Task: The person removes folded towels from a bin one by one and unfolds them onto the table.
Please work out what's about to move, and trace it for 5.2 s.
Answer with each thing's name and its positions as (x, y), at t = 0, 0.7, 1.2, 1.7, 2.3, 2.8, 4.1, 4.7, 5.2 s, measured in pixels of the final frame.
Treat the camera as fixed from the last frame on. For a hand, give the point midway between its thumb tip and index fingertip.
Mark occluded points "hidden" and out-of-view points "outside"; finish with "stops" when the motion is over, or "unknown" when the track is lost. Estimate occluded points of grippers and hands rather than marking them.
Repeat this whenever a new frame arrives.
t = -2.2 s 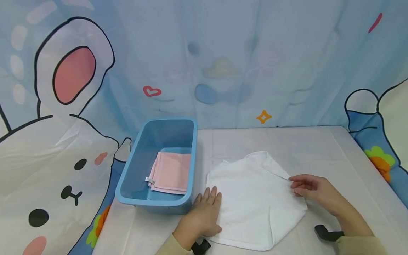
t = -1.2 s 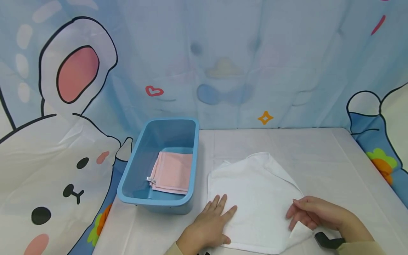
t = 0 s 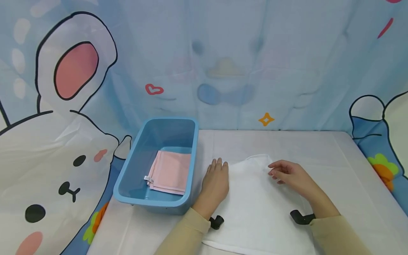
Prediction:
left hand: (235, 167) (238, 164) (237, 164) (232, 157) (227, 153) (236, 157) unknown
right hand: (278, 168) (274, 164) (276, 166) (287, 159) (292, 156) (294, 154) (259, 189) (259, 181) (262, 176)

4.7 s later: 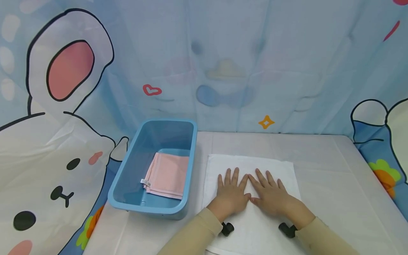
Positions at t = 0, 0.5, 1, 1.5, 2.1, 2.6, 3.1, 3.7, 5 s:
right hand: (259, 186) (261, 180) (267, 173) (269, 171) (273, 169) (277, 167) (266, 190) (267, 201) (274, 222)

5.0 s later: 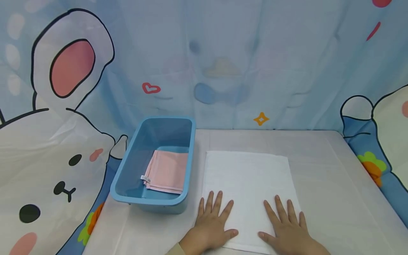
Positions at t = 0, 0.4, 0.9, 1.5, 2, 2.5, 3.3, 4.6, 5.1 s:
white towel: (249, 198) (250, 198) (250, 197) (250, 197) (250, 197) (250, 197) (251, 197) (274, 196) (292, 195)
right hand: (270, 213) (272, 216) (276, 222) (282, 219) (294, 183) (301, 173) (298, 180) (322, 173) (340, 173)

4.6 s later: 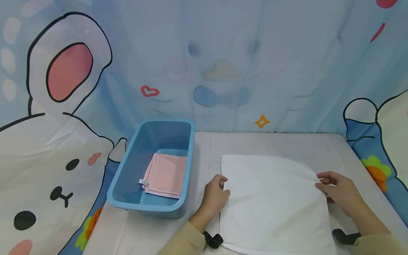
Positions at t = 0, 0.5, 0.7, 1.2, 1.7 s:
white towel: (274, 200) (293, 200) (300, 200) (316, 199) (328, 199)
left hand: (239, 183) (255, 185) (262, 186) (274, 185) (285, 186)
right hand: (325, 178) (343, 177) (351, 177) (369, 176) (383, 177)

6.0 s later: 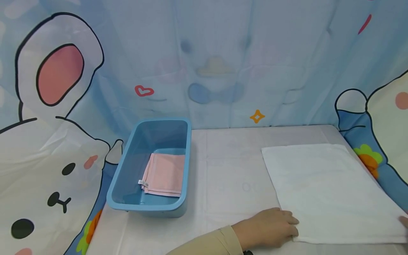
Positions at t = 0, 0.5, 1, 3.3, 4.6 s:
left hand: (304, 234) (306, 240) (301, 218) unknown

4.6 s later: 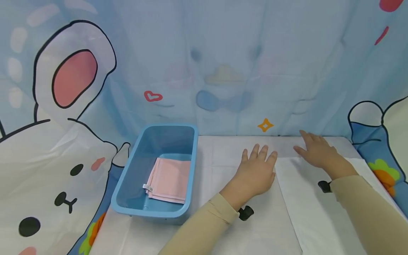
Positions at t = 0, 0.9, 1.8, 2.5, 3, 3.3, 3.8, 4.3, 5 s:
left hand: (285, 162) (258, 149) (192, 153) (162, 177) (160, 196) (161, 205) (158, 211) (155, 211) (153, 212)
right hand: (306, 138) (289, 127) (254, 120) (231, 117) (209, 118) (195, 120) (177, 121) (159, 121) (164, 143)

